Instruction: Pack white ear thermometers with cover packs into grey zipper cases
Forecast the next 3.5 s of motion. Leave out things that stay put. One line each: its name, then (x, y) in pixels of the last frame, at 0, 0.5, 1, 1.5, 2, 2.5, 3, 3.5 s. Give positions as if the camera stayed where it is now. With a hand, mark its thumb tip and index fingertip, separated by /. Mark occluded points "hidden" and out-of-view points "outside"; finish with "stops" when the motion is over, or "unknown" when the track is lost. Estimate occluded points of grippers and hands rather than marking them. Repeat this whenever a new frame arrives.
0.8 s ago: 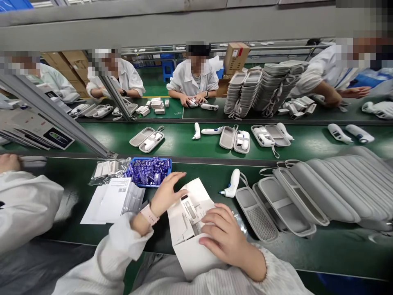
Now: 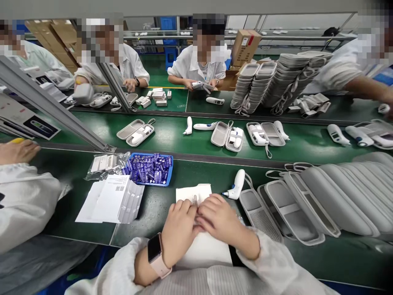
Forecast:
white probe cover carton: (200, 229) (199, 226) (200, 228) (201, 233) (207, 231) (223, 210) (195, 205) (209, 203)
left hand: (200, 225)/(198, 218) (199, 218)/(196, 218) (200, 215)/(198, 218) (183, 206)/(183, 224) (151, 190)/(154, 207) (173, 196)/(180, 190) (174, 211)/(166, 193) (163, 205)/(168, 187)
right hand: (200, 218)/(200, 220) (201, 214)/(202, 217) (218, 206)/(209, 200) (210, 211)/(213, 198) (229, 217)/(227, 211) (183, 204)/(173, 196) (212, 241)/(226, 213) (230, 210)/(236, 199)

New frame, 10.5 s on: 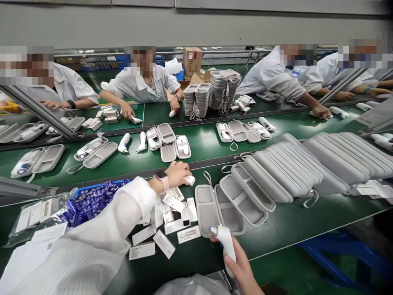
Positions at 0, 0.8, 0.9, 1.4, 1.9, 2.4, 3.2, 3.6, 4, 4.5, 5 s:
white ear thermometer: (227, 246) (241, 229) (248, 228) (254, 248) (255, 246) (242, 224) (204, 192) (206, 203) (206, 212) (209, 240) (207, 243)
grey zipper case: (218, 211) (223, 206) (223, 206) (223, 206) (223, 206) (212, 211) (192, 223) (191, 224) (192, 230) (192, 235) (190, 244)
small white cover pack: (189, 179) (228, 232) (232, 231) (236, 231) (242, 244) (228, 230) (199, 201) (200, 213) (201, 224) (202, 255) (198, 255)
small white cover pack: hidden hidden hidden hidden hidden hidden (174, 195) (174, 195) (174, 195) (174, 195) (162, 214)
left hand: (188, 184)/(191, 179) (231, 230)/(226, 219) (231, 228)/(234, 221) (238, 239)/(234, 220) (237, 234)/(236, 213) (220, 247)/(219, 222) (200, 221)/(198, 221) (201, 225)/(202, 226) (202, 234)/(203, 234) (199, 234)/(202, 230) (176, 213)/(173, 198)
right hand: (226, 253)/(222, 236) (236, 229)/(230, 214) (242, 229)/(233, 216) (259, 251)/(240, 230) (241, 246)/(241, 231) (228, 230)/(232, 216) (198, 199)/(200, 190) (203, 210)/(206, 196) (211, 211)/(211, 198) (218, 234)/(219, 226) (205, 271)/(215, 249)

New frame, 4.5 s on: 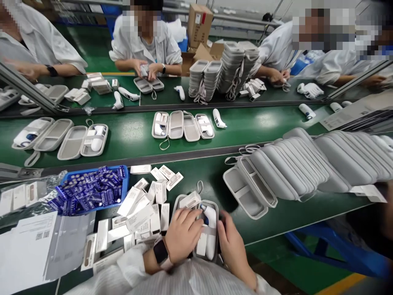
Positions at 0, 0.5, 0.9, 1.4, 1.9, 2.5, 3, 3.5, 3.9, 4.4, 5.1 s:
white ear thermometer: (210, 229) (207, 232) (216, 216) (214, 165) (213, 129) stops
white ear thermometer: (219, 120) (219, 120) (219, 120) (219, 120) (219, 120) (202, 224) (239, 254) (294, 242) (283, 203) (258, 198) (233, 189)
grey zipper case: (196, 228) (191, 233) (202, 223) (204, 169) (206, 130) stops
grey zipper case: (245, 193) (245, 193) (245, 193) (245, 193) (245, 193) (245, 193) (245, 193) (239, 192) (227, 196) (207, 219) (199, 207)
small white cover pack: (202, 243) (198, 241) (216, 221) hidden hidden (212, 137) stops
small white cover pack: (190, 201) (170, 214) (140, 222) (135, 212) (95, 204) (150, 259) (221, 256) (274, 241) (265, 208) (242, 204) (222, 198)
left hand: (201, 224)/(204, 221) (180, 205)/(176, 189) (161, 210)/(152, 191) (154, 212)/(150, 192) (119, 209)/(118, 196) (173, 229)/(181, 205) (215, 240)/(212, 228) (235, 189)/(230, 194) (227, 222)/(221, 200) (203, 209)/(223, 198) (206, 205)/(207, 195)
right hand: (217, 223)/(218, 215) (202, 254)/(212, 235) (235, 217)/(228, 204) unknown

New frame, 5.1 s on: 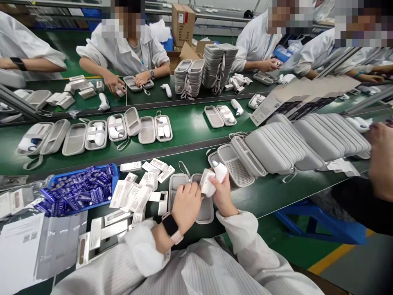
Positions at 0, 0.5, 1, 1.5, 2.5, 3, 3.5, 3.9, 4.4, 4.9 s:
white ear thermometer: (218, 174) (208, 174) (209, 191) (203, 218) (160, 134) (198, 144) (205, 146) (213, 161) (198, 148) (179, 131)
white ear thermometer: (237, 107) (237, 107) (237, 107) (237, 107) (237, 107) (237, 107) (237, 107) (237, 107) outside (13, 97)
grey zipper case: (191, 197) (192, 202) (192, 210) (188, 217) (151, 144) (188, 150) (199, 156) (196, 167) (178, 136) (163, 111)
small white cover pack: (208, 183) (201, 182) (202, 198) (195, 221) (158, 139) (194, 148) (202, 150) (207, 167) hidden hidden
left hand: (196, 194)/(197, 184) (199, 195)/(197, 196) (201, 206)/(201, 203) (186, 208)/(191, 204) (121, 210)/(130, 203) unknown
right hand: (211, 176)/(218, 167) (201, 176)/(207, 168) (205, 191)/(210, 180) (208, 206)/(208, 194) (146, 117)/(149, 120) (183, 123)/(188, 128) (190, 130)/(193, 132) (202, 142)/(201, 147) unknown

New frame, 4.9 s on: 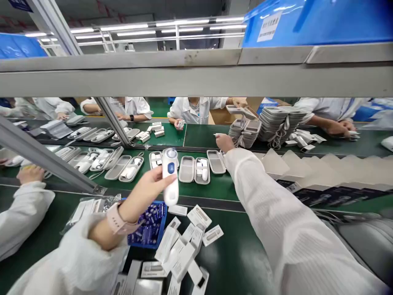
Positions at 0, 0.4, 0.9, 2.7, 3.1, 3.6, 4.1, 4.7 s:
white ear thermometer: (253, 202) (237, 180) (237, 180) hidden hidden hidden hidden hidden
white ear thermometer: (170, 175) outside outside outside outside (263, 283) (256, 271) outside
grey zipper case: (220, 161) (227, 179) (227, 179) hidden hidden hidden hidden hidden
grey zipper case: (325, 276) (325, 276) (325, 276) (325, 287) outside outside outside outside
small white cover pack: hidden hidden (198, 268) hidden outside (258, 277) (245, 257) (245, 257)
left hand: (177, 174)/(174, 175) outside/(257, 256) (190, 264)/(188, 252) (304, 271)/(286, 261) (199, 282)/(195, 265) outside outside outside
right hand: (211, 137)/(214, 136) outside/(278, 257) outside unknown

